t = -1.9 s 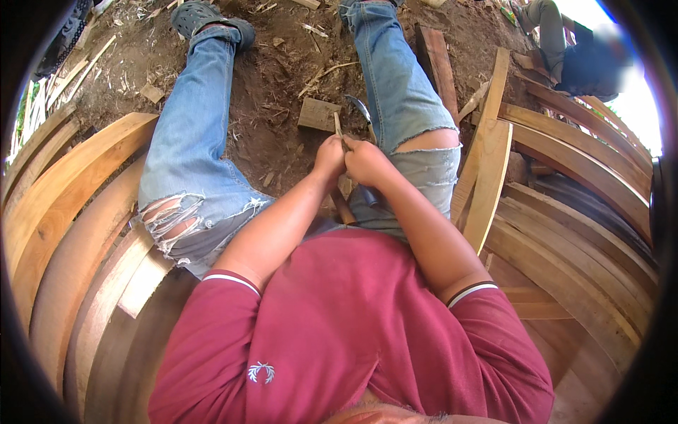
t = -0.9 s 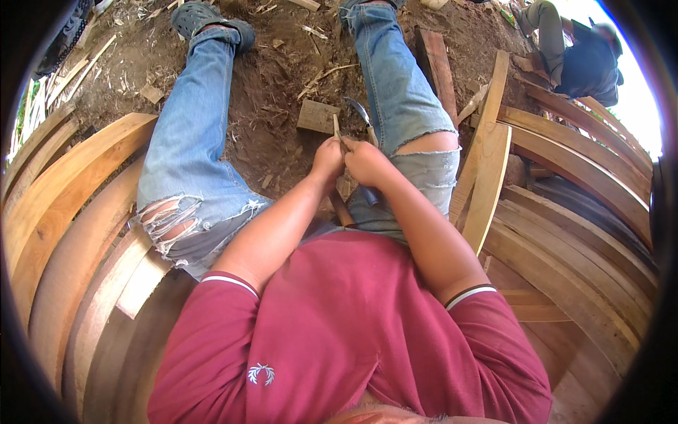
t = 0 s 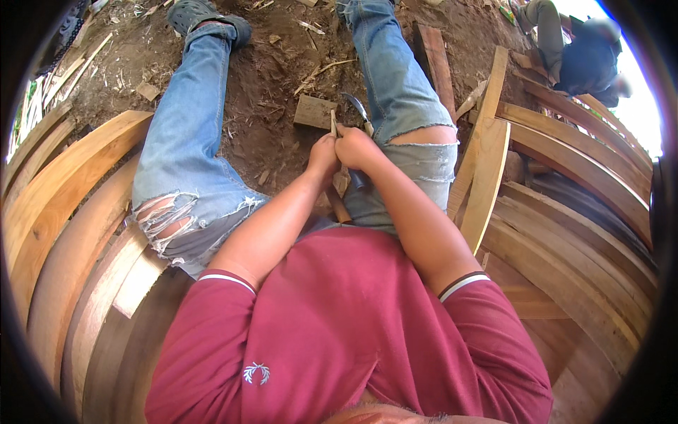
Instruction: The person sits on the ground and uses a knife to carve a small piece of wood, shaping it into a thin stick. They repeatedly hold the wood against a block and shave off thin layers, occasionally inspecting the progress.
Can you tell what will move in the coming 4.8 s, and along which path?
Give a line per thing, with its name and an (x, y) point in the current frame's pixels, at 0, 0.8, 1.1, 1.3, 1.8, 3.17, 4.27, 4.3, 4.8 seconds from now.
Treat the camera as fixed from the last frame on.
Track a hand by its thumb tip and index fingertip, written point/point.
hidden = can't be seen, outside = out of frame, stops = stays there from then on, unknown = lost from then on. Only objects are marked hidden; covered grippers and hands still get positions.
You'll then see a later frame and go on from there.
chisel-like knife with dark blue handle: (347, 154) (348, 158) (348, 160) (347, 154) (353, 167) (347, 158) (350, 168) (351, 168) (345, 159)

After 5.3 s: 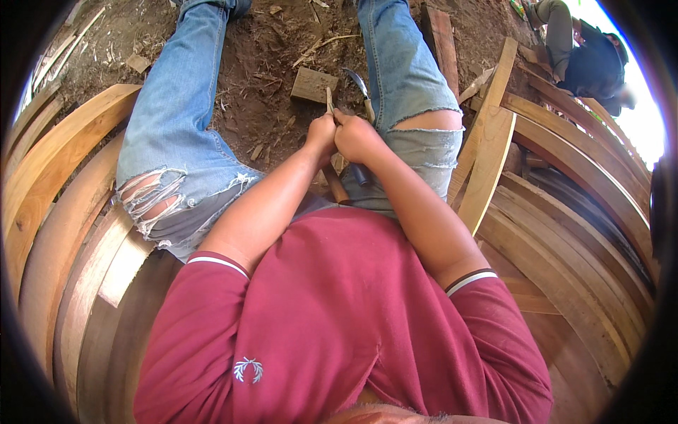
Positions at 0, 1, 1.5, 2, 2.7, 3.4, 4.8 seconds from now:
chisel-like knife with dark blue handle: (347, 146) (347, 136) (347, 137) (341, 132) (345, 126) (343, 127) (344, 132)
right hand: (343, 132)/(339, 113) (339, 122)/(337, 105) (339, 121)/(337, 108) (331, 115)/(333, 104) (335, 115)/(333, 97) stops

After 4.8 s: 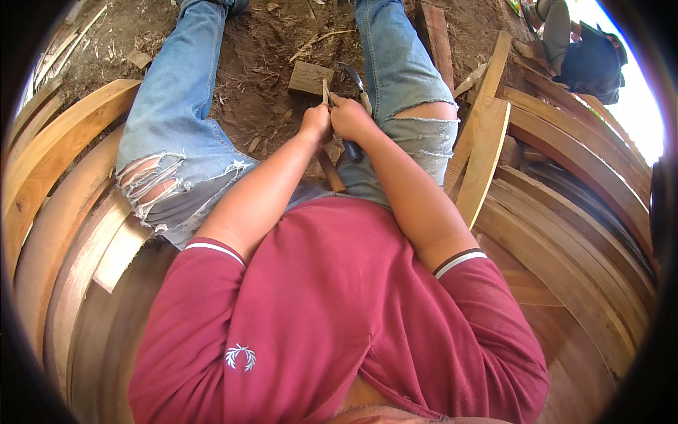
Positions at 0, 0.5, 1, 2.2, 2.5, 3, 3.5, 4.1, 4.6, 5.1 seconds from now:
thin pointed wooden stick: (325, 96) (327, 95) (292, 41) (220, 27) (314, 86) (290, 108) (283, 115) (284, 106) (282, 108) (252, 107)
chisel-like knife with dark blue handle: (341, 125) (339, 112) (329, 96) (324, 95) (400, 59) (438, 71) (420, 63) (415, 80) (410, 69) (388, 80)
left hand: (326, 103)/(335, 114) (327, 104)/(333, 114) (286, 57)/(303, 74) (224, 88)/(243, 93) (291, 129)/(278, 119) (243, 140)/(239, 120) (245, 162)/(229, 142) (254, 128)/(213, 133) (242, 145)/(228, 124) (203, 132)/(194, 105)
right hand: (335, 111)/(333, 95) (333, 102)/(333, 86) (323, 95)/(320, 94) (325, 102)/(323, 103) (376, 44)/(356, 48) (391, 69)/(370, 65) (387, 64)/(365, 51) (377, 80)/(364, 68) (381, 70)/(362, 62) (356, 84)/(338, 82)

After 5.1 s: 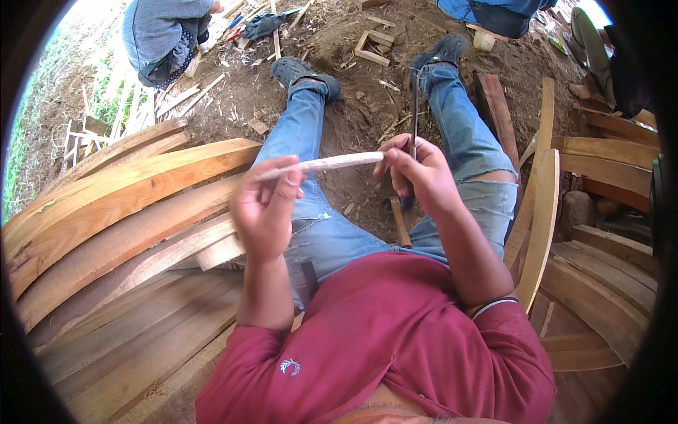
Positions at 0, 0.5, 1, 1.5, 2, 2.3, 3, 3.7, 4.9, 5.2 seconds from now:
thin pointed wooden stick: (323, 164) (319, 151) (322, 144) (312, 130) (328, 130) (336, 135) (323, 135) (350, 142) (341, 136) (353, 139)
chisel-like knife with dark blue handle: (413, 146) (393, 176) (381, 182) (362, 190) (361, 195) (365, 198) (358, 198) (373, 198) (371, 194) (377, 191)
left hand: (294, 170)/(292, 158) (306, 145)/(309, 134) (331, 157)/(338, 147) (314, 157)/(327, 149) (331, 157)/(346, 156) (338, 164)/(353, 168) (324, 156)/(341, 160) (347, 164)/(366, 178) (342, 157)/(359, 171) (347, 166)/(366, 176)
right hand: (390, 152)/(382, 152) (372, 184)/(370, 184) (362, 193)/(361, 189) (367, 194)/(356, 213) (362, 200)/(354, 216) (365, 208)/(363, 222) (364, 205)/(361, 227) (373, 210)/(370, 215) (373, 203)/(369, 226) (374, 205)/(371, 214)

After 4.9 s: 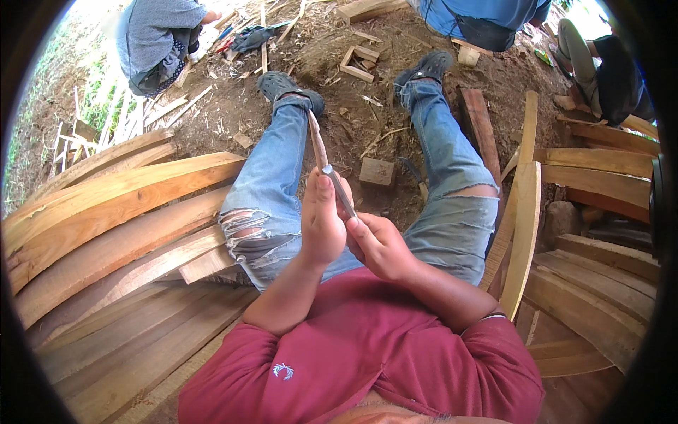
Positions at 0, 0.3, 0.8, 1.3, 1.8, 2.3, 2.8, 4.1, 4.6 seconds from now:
thin pointed wooden stick: (320, 155) (332, 158) (308, 156) (315, 165) (326, 169) (312, 155) (345, 164) (344, 164) (341, 159)
chisel-like knife with dark blue handle: (350, 211) (356, 208) (343, 209) (348, 213) (350, 207) (383, 176) (392, 200) stops
left hand: (321, 176)/(338, 189) (325, 185)/(344, 194) (311, 176)/(333, 183) (314, 187)/(336, 197) (322, 194)/(342, 201) (306, 166)/(319, 193) (342, 170)/(347, 192) (358, 176)/(360, 178) (339, 165)/(358, 182)
right hand: (352, 220)/(348, 242) (352, 222)/(350, 231) (346, 220)/(344, 228) (346, 225)/(346, 232) (346, 215)/(356, 224) (376, 187)/(376, 186) (386, 209)/(389, 205) (386, 212)/(391, 213) (386, 212)/(392, 215)

